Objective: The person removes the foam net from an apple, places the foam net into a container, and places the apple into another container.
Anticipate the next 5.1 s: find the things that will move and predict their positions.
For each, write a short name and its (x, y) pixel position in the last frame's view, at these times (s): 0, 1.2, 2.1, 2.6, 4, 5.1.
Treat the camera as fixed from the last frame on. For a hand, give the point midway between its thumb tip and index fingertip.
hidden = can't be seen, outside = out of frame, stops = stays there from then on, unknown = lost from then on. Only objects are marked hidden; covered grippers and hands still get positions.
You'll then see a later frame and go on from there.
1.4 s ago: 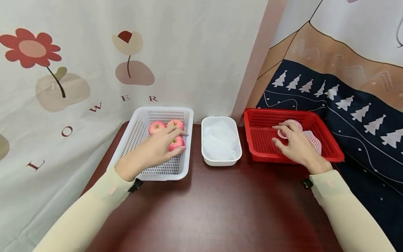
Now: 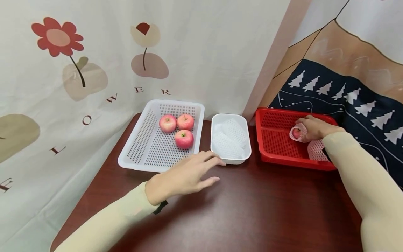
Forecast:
red-yellow apple: (300, 132) (290, 133) (268, 130) (249, 142) (236, 154) (230, 156)
white foam net: (300, 132) (287, 133) (268, 130) (250, 142) (236, 154) (232, 157)
left hand: (216, 173) (236, 175) (223, 154) (220, 150) (217, 152) (219, 156)
right hand: (296, 133) (286, 132) (259, 129) (240, 142) (227, 153) (224, 157)

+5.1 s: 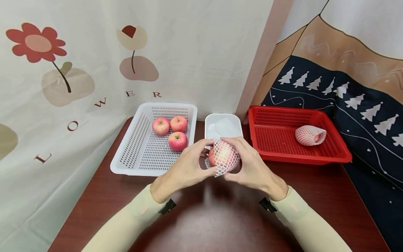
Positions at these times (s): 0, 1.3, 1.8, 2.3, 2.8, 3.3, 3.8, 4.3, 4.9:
red-yellow apple: (222, 156) (211, 155) (207, 154) (201, 151) (195, 147) (191, 146) stops
white foam net: (224, 157) (221, 156) (222, 157) (231, 153) (235, 142) (233, 141) (223, 133) (229, 116) (222, 137)
left hand: (212, 157) (203, 155) (203, 153) (198, 150) (191, 146) (187, 145) stops
right hand: (217, 157) (220, 158) (224, 158) (231, 152) (235, 144) (228, 142) (223, 142) (229, 120) (216, 145)

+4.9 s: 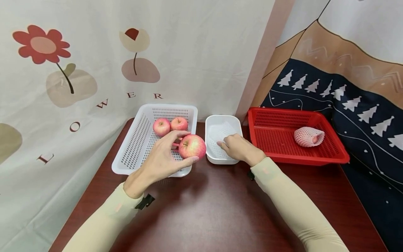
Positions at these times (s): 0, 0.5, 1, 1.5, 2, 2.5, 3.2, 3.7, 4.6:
red-yellow apple: (192, 148) (188, 145) (175, 137) (167, 134) (162, 136) (160, 143) (159, 147) stops
left hand: (188, 147) (183, 143) (172, 135) (164, 134) (158, 134) (157, 139) (160, 136) (167, 138) (184, 153)
right hand: (216, 146) (220, 136) (227, 133) (234, 134) (244, 136) (249, 138) (253, 138) (259, 136) (279, 128)

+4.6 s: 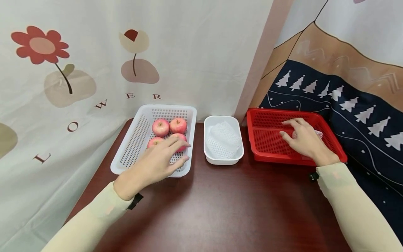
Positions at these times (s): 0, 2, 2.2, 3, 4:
pink-red apple: (317, 135) hidden (302, 141) (280, 131) (238, 165)
white foam net: (318, 134) hidden (301, 141) (279, 131) (238, 165)
left hand: (182, 153) (208, 172) (208, 171) (208, 164) (207, 157)

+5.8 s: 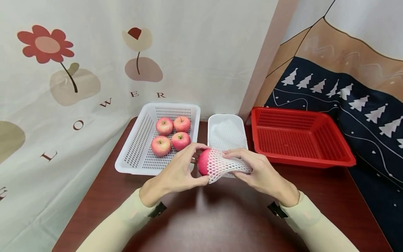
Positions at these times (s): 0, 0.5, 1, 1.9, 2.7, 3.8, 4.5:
pink-red apple: (211, 162) (208, 159) (204, 156) (199, 153) (198, 154) (182, 144) (182, 151)
white foam net: (225, 165) (230, 164) (236, 162) (233, 143) (225, 140) (227, 143) (227, 143)
left hand: (203, 164) (205, 161) (199, 156) (194, 154) (193, 155) (178, 143) (176, 152)
right hand: (222, 167) (227, 164) (235, 161) (234, 144) (221, 144) (230, 137) (240, 140)

